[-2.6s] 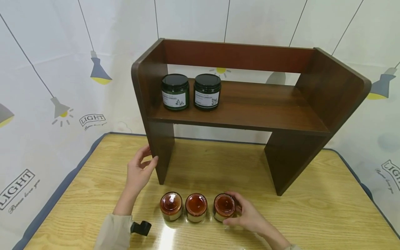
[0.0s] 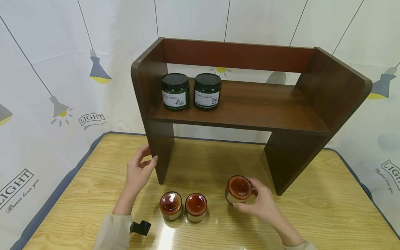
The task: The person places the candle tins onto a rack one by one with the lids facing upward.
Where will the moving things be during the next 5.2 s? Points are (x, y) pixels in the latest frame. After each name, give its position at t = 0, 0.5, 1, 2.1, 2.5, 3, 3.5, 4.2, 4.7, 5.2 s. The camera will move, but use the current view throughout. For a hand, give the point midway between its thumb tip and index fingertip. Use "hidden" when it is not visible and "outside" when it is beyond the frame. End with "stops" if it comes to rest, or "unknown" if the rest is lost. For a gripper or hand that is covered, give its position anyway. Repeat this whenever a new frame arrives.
amber glass candle jar with black lid: (238, 190) (243, 184) (244, 179) (250, 171) (254, 169) (261, 159) (267, 139) (260, 126) (255, 120) (251, 105)
right hand: (234, 188) (237, 182) (238, 178) (244, 172) (246, 170) (254, 159) (264, 140) (259, 120) (255, 109) (249, 95)

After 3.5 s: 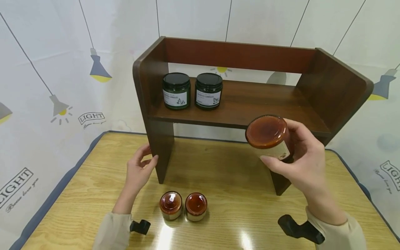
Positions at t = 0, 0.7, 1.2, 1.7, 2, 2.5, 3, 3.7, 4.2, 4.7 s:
amber glass candle jar with black lid: (268, 139) (262, 126) (257, 120) (253, 105) (250, 100) (244, 97) (240, 95) stops
right hand: (265, 140) (261, 121) (257, 109) (250, 95) (246, 90) (240, 88) (237, 88) (255, 93) (255, 128) (249, 150)

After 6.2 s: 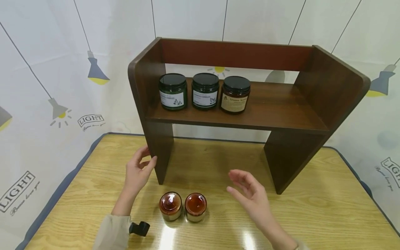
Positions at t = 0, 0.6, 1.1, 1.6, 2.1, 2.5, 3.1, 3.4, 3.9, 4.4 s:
amber glass candle jar with black lid: (196, 207) (196, 207) (196, 207) (196, 207) (196, 207) (196, 206) (199, 205) (203, 202) (211, 195) (222, 186)
right hand: (228, 179) (215, 193) (206, 200) (199, 204) (196, 205) (196, 204) (198, 202) (200, 200) (207, 192) (218, 183)

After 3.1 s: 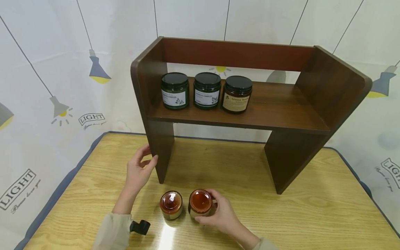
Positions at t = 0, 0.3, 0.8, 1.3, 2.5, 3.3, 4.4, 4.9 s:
amber glass candle jar with black lid: (200, 204) (204, 201) (212, 194) (223, 185) (234, 170) (246, 158) (246, 164) (239, 168)
right hand: (198, 201) (200, 199) (208, 191) (219, 182) (230, 169) (240, 157) (242, 159) (237, 163)

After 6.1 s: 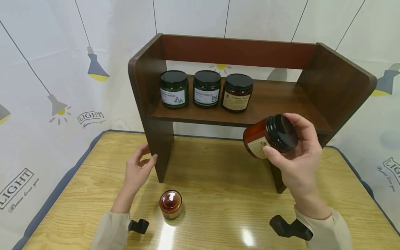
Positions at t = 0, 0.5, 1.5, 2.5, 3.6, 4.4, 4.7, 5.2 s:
amber glass candle jar with black lid: (270, 136) (279, 111) (276, 98) (271, 95) stops
right hand: (271, 131) (277, 105) (273, 91) (267, 88) (284, 94) (264, 129) (253, 140) (229, 159)

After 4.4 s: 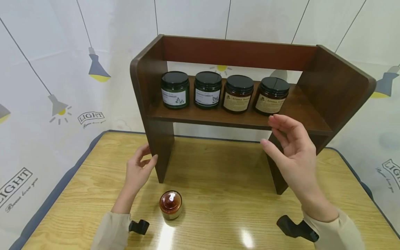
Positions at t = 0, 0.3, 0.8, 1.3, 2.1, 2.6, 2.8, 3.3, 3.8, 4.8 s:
right hand: (265, 129) (253, 141) (229, 159) (220, 170) (208, 179) (198, 187) (195, 190) (188, 196) (182, 198) (173, 200)

